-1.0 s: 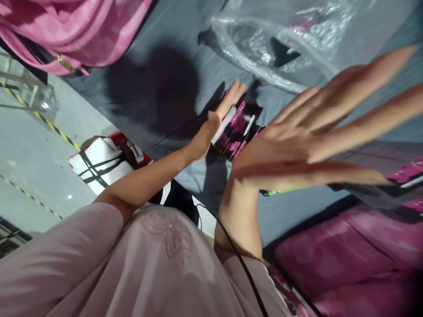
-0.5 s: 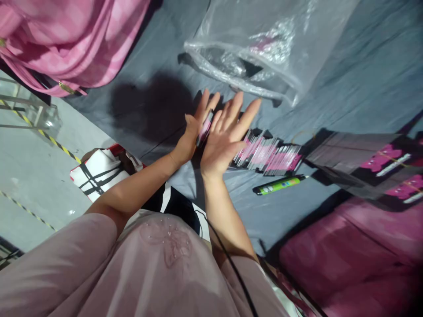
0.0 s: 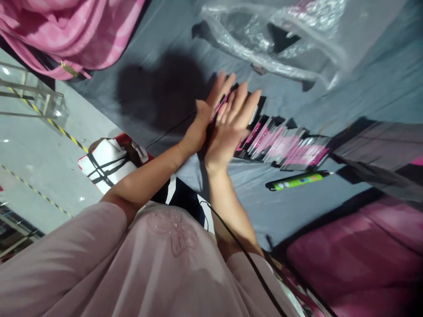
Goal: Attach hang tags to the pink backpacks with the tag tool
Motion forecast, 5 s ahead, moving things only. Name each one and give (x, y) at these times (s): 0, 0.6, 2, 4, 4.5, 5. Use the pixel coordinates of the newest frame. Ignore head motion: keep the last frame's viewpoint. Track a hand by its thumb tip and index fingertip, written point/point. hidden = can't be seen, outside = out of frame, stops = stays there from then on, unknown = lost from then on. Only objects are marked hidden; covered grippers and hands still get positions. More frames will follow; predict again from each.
stack of black and pink hang tags: (271, 139) (294, 136) (288, 138) (381, 7) (286, 126) (258, 121)
left hand: (191, 96)/(226, 73) (270, 113)/(250, 88) (290, 123)/(275, 103) outside unknown
right hand: (268, 121)/(262, 91) (336, 155)/(338, 144) (275, 145)/(300, 132) outside (385, 129)/(339, 123) (238, 138)/(258, 117)

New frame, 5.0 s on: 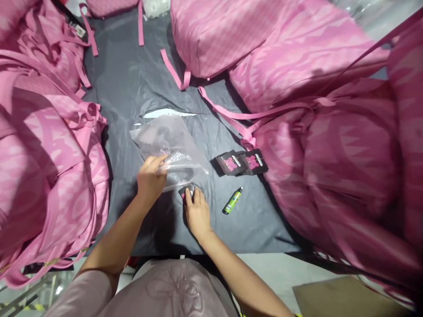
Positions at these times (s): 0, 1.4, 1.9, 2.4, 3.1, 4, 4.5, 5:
stack of black and pink hang tags: (228, 164) (221, 176) (211, 200) (202, 202) (193, 205) (197, 207) (199, 206) (196, 203)
left hand: (163, 168)/(168, 158) (191, 174)/(190, 167) (198, 196)/(219, 196) unknown
right hand: (187, 206)/(184, 191) (225, 175)/(226, 157) (219, 200)/(220, 182) (220, 195)/(215, 197) unknown

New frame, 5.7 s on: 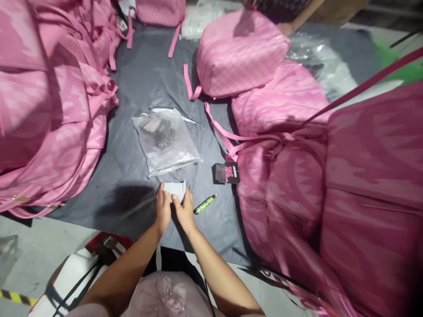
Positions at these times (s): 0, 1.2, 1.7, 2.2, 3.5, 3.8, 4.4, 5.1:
stack of black and pink hang tags: (174, 190) (264, 53) (264, 31) (258, 20) (186, 194) (180, 195) (180, 194) (170, 196)
right hand: (174, 197)/(181, 187) (264, 50)/(264, 53) (266, 28)/(265, 32) (254, 26)/(260, 25) (184, 202)/(193, 192) (179, 202)/(188, 190) (181, 201)/(187, 188) (172, 195)/(184, 178)

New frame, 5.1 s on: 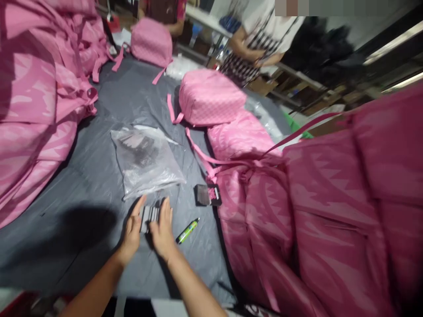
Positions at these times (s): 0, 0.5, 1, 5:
right hand: (153, 215)/(168, 194) (154, 205)/(165, 181) (193, 201)/(195, 183) unknown

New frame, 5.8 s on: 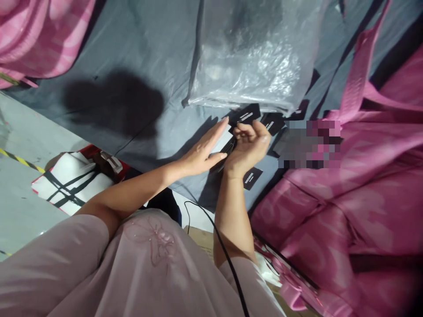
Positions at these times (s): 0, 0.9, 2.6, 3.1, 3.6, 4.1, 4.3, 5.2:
stack of black and pink hang tags: (223, 144) (230, 151) (227, 153) (236, 159) (238, 160) (227, 145) (224, 146) (218, 165)
left hand: (219, 152)/(229, 119) (223, 156)/(233, 128) (220, 161)/(227, 132) (225, 171)/(237, 147) (230, 169)/(239, 145) (223, 137)/(218, 123) unknown
right hand: (265, 137)/(251, 123) (226, 168)/(251, 151) (306, 155)/(308, 122) (354, 172)/(348, 113) unknown

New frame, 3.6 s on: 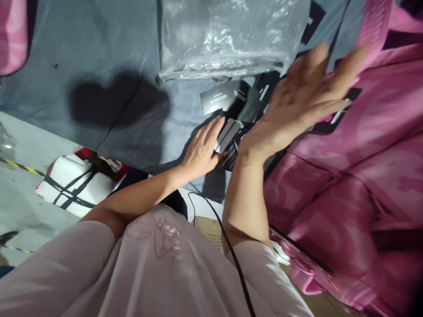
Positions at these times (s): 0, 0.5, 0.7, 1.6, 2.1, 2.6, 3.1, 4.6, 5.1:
stack of black and pink hang tags: (228, 138) (205, 119) (203, 121) (195, 143) (191, 155) (184, 146) (186, 145) (195, 175) (203, 154)
left hand: (221, 150)/(226, 120) (195, 109)/(192, 95) unknown

